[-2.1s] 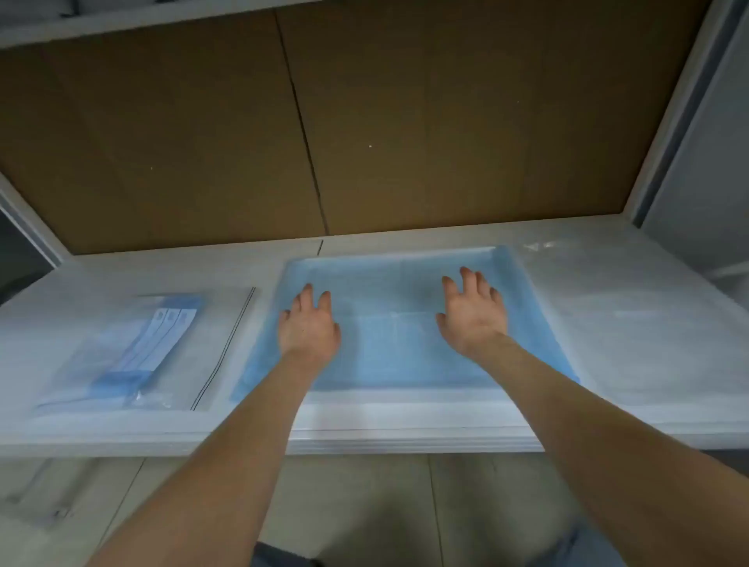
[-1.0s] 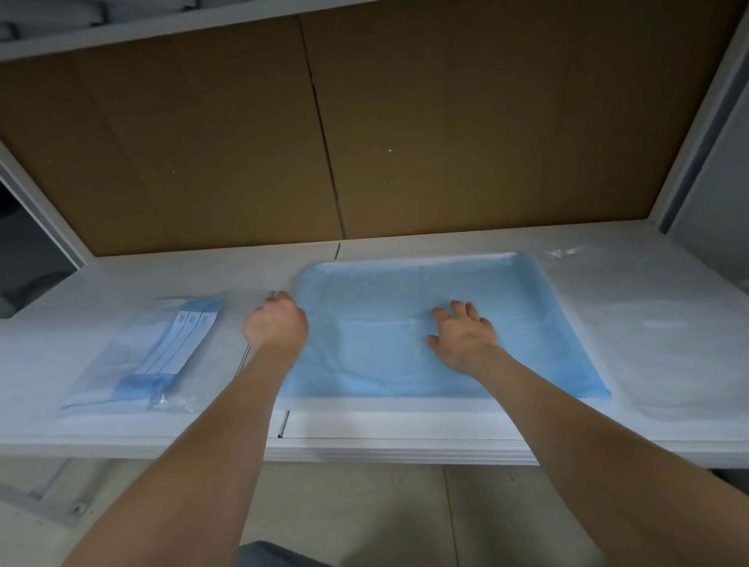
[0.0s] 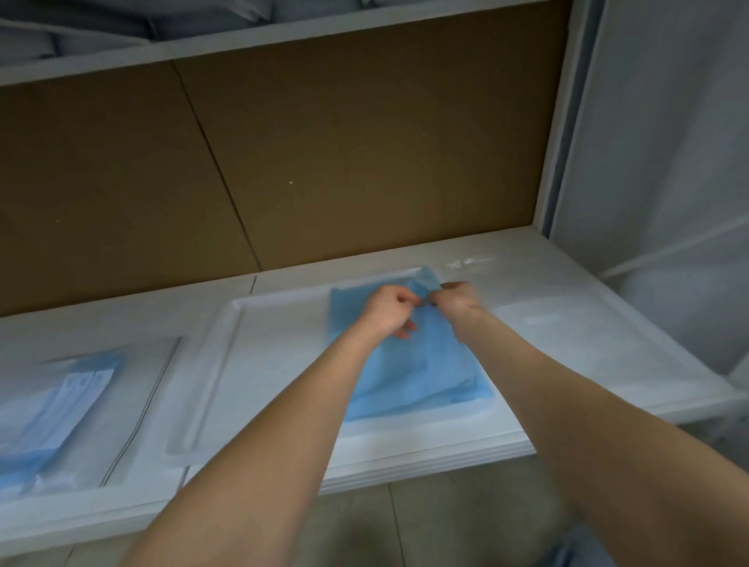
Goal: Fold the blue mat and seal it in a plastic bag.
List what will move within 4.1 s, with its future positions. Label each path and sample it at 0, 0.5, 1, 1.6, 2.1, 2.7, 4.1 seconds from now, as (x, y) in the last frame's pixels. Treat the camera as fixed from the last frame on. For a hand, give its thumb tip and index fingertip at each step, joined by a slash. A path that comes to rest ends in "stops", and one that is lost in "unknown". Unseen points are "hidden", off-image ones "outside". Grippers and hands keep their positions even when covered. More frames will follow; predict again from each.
blue mat: (407, 351) (405, 346) (344, 354) (327, 357) (341, 350) (418, 287) (498, 340)
translucent plastic tray: (328, 362) (328, 362) (264, 371) (244, 374) (244, 366) stops
left hand: (402, 304)/(417, 303) (343, 347)/(327, 336) (290, 356)/(282, 349) (281, 353)/(266, 356) (301, 318)/(309, 305) (391, 238)/(378, 226) (441, 347)/(432, 336)
right hand: (426, 299)/(421, 299) (454, 320)/(452, 314) (395, 330)/(392, 324) (379, 332)/(388, 326) (385, 330)/(387, 330) (457, 246)/(459, 240) (559, 321)/(564, 308)

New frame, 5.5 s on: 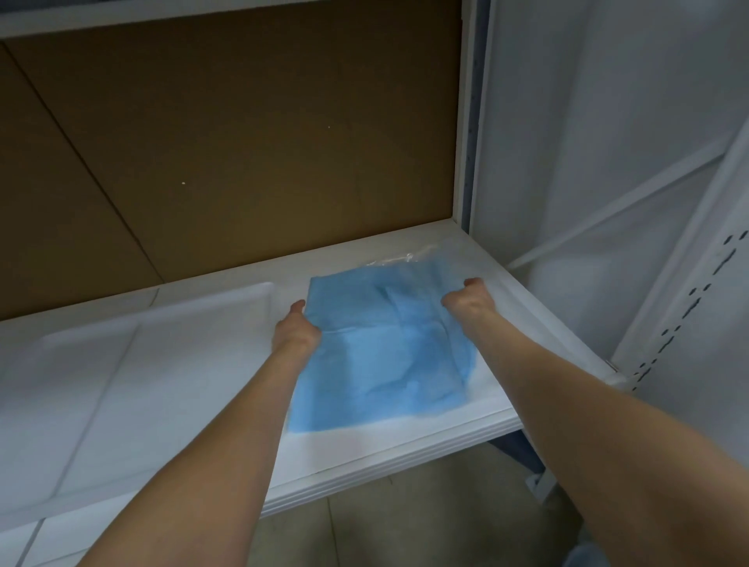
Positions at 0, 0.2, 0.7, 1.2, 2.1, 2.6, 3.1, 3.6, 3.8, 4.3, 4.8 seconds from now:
blue mat: (380, 345) (382, 346) (384, 334) (397, 349) (390, 349) (402, 342) (404, 346) (396, 348) (398, 346) (429, 340) (453, 334)
left hand: (309, 324)/(300, 297) (316, 332)/(306, 304) (307, 339)/(303, 329) (307, 353)/(304, 338) (416, 301)/(403, 307) (468, 273)/(458, 257) (405, 298)/(402, 283) (321, 359)/(313, 357) (324, 363)/(321, 362) (377, 298)/(374, 303) (494, 308)/(495, 326)
right hand: (451, 299)/(467, 282) (441, 311)/(457, 309) (469, 318)/(474, 317) (487, 323)/(492, 300) (416, 313)/(424, 322) (460, 289)/(466, 312) (480, 317)/(480, 315) (467, 348)/(490, 320) (470, 349)/(494, 329) (477, 327)/(469, 324) (496, 285)/(476, 319)

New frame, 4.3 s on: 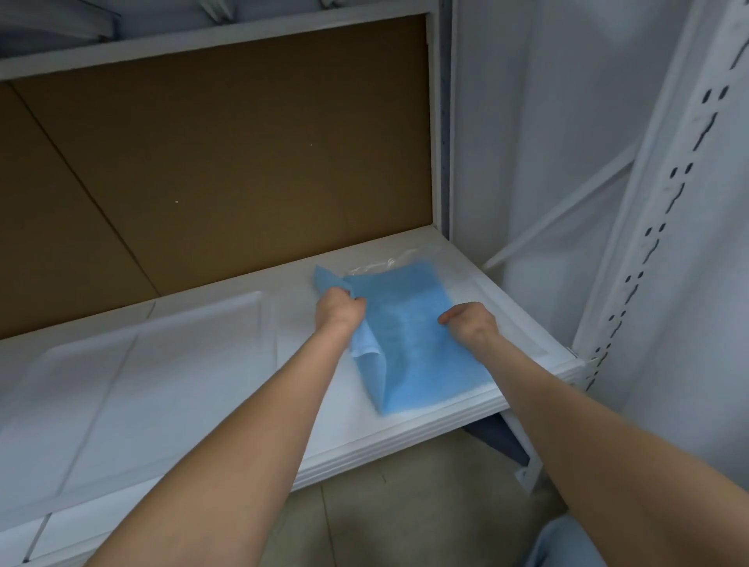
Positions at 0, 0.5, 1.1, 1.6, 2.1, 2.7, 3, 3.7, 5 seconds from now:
blue mat: (407, 336) (430, 330) (430, 331) (394, 336) (390, 342) (384, 342) (385, 327) (388, 313) (371, 338)
left hand: (358, 298)/(355, 303) (465, 303)/(467, 320) (404, 328)/(394, 325) (355, 340)/(359, 332) (368, 378)/(345, 344) (360, 388)/(360, 359) (333, 373)/(358, 362) (366, 328)/(357, 329) (364, 365)/(365, 333)
right hand: (451, 322)/(445, 320) (467, 283)/(452, 316) (470, 310)/(468, 315) (430, 332)/(430, 326) (426, 355)/(437, 352) (415, 377)/(423, 364) (438, 353)/(416, 343) (426, 317)/(433, 324) (395, 346)/(392, 333)

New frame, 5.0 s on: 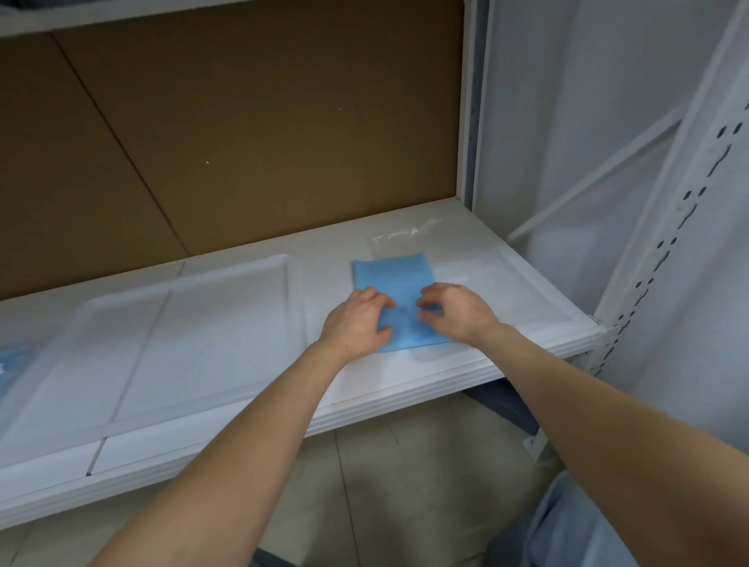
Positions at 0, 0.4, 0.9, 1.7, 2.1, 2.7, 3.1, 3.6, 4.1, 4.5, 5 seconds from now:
blue mat: (397, 299) (397, 299) (393, 282) (395, 277) (396, 277) (402, 279) (398, 285) (406, 275) (450, 283) (441, 297) (412, 269)
clear plastic zip bag: (451, 283) (451, 283) (451, 283) (451, 283) (451, 283) (451, 283) (451, 283) (451, 283) (451, 283) (435, 285) (373, 274)
left hand: (389, 323)/(391, 295) (381, 340)/(387, 327) (371, 263)/(365, 270) (365, 271)/(349, 265) (359, 275)/(359, 263) (376, 276)/(357, 265) (376, 278)/(367, 278) (392, 252)/(392, 247) (398, 275)/(377, 273) (405, 300)/(398, 302) (335, 288)/(332, 297)
right hand: (419, 307)/(416, 296) (403, 341)/(411, 312) (423, 273)/(425, 272) (425, 248)/(434, 262) (429, 250)/(424, 246) (431, 265)/(435, 252) (421, 271)/(437, 266) (405, 266)/(431, 224) (451, 265)/(467, 264) (444, 286)/(456, 284) (415, 262)/(423, 261)

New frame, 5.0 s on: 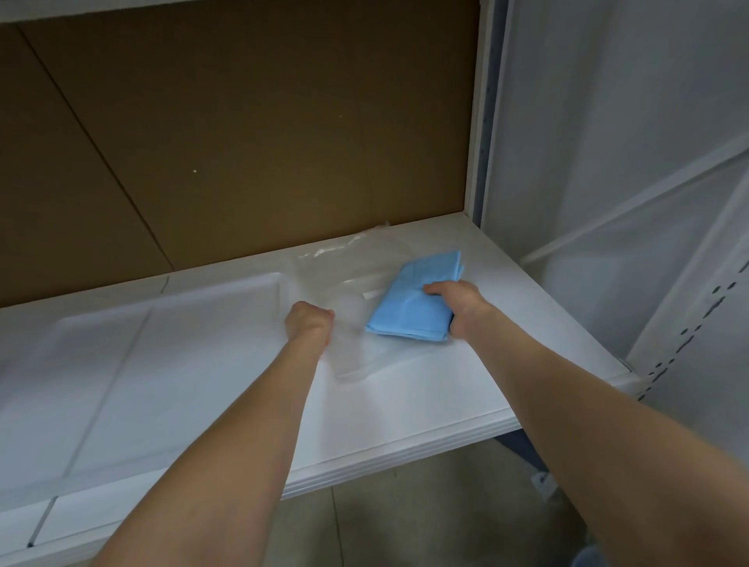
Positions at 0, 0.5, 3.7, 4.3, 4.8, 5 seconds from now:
blue mat: (417, 299) (437, 303) (386, 297) stops
clear plastic zip bag: (372, 302) (369, 295) (392, 318) (402, 327) (393, 321) (392, 319)
left hand: (329, 315)/(326, 325) (392, 332)/(382, 320) (399, 314)/(410, 311) (368, 338)/(344, 338) (318, 347)/(324, 316) (335, 353)/(325, 320)
right hand: (420, 291)/(429, 288) (433, 292)/(442, 287) (419, 341)/(417, 345) (471, 329)/(478, 313) (477, 339)/(473, 326) (480, 338)/(477, 332)

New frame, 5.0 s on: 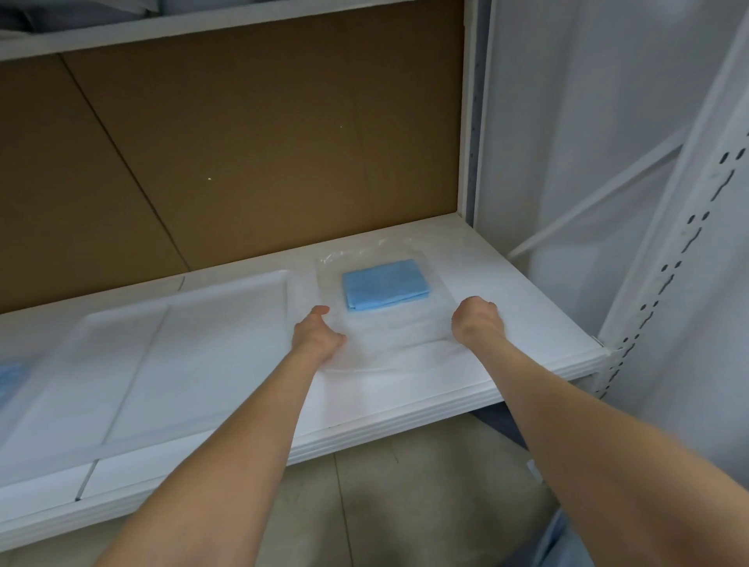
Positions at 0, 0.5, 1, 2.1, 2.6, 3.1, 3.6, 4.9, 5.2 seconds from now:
blue mat: (385, 285) (385, 286) (385, 287) (389, 286) (394, 296) (408, 298) (408, 299) (412, 303) (407, 299)
clear plastic zip bag: (390, 306) (390, 308) (393, 310) (392, 283) (394, 295) stops
left hand: (338, 337)/(329, 309) (345, 348)/(327, 327) (347, 362)/(340, 339) (355, 288)/(352, 294) (362, 290)/(352, 291) (430, 273)/(425, 275) (447, 266)/(440, 271) (422, 280)/(418, 286) (399, 279)/(395, 284)
right hand: (468, 321)/(466, 317) (469, 327)/(475, 319) (476, 335)/(474, 332) (440, 271)/(447, 275) (440, 282)/(443, 279) (453, 278)/(455, 280) (455, 276)/(456, 281) (431, 280)/(434, 279) (437, 275)/(436, 274)

